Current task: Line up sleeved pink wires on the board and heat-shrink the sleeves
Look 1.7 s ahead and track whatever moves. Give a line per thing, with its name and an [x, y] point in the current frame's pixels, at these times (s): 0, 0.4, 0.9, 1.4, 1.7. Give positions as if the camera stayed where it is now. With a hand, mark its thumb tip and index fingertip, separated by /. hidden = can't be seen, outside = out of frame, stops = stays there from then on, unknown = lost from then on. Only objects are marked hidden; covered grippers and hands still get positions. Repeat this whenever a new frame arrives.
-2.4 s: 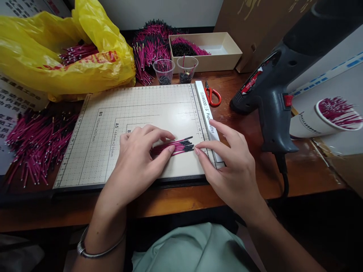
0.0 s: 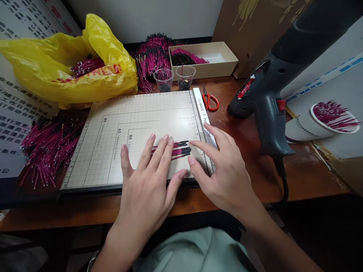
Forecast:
left hand: [180, 167]/[172, 141] [181, 164]/[172, 140] [176, 161]/[168, 136] [167, 156]/[167, 152] [163, 155]/[163, 156]
right hand: [191, 156]/[188, 142] [190, 158]/[186, 142] [191, 155]/[189, 142] [197, 154]/[192, 141] [198, 153]/[194, 143]

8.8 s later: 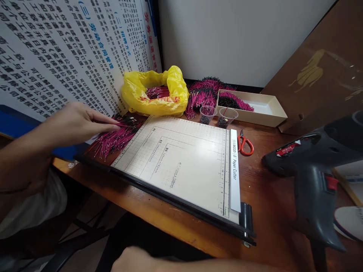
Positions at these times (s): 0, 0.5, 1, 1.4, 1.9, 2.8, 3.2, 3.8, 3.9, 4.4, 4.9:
bunch of black-sleeved pink wires: [118, 125] [209, 150] [205, 154] [206, 157] [205, 156] stops
left hand: [123, 126]/[115, 126] [206, 148]/[202, 153] [207, 156]/[209, 156] [208, 151]/[209, 156] [209, 151]/[208, 155] [208, 147]/[208, 151] [207, 145]/[207, 148] [211, 148]/[209, 150] [211, 148]/[210, 151] [211, 147]/[211, 150] [213, 148]/[213, 154]

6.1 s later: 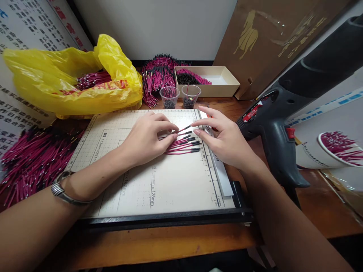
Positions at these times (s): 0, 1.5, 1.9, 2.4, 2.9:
left hand: [176, 133]/[179, 133] [187, 141]/[185, 138] [188, 142]/[186, 138] [187, 136]/[188, 137] [184, 137]/[186, 136]
right hand: [195, 131]/[188, 129] [199, 133]/[193, 133] [200, 140]/[196, 132] [198, 137]/[191, 125] [192, 135]/[190, 118]

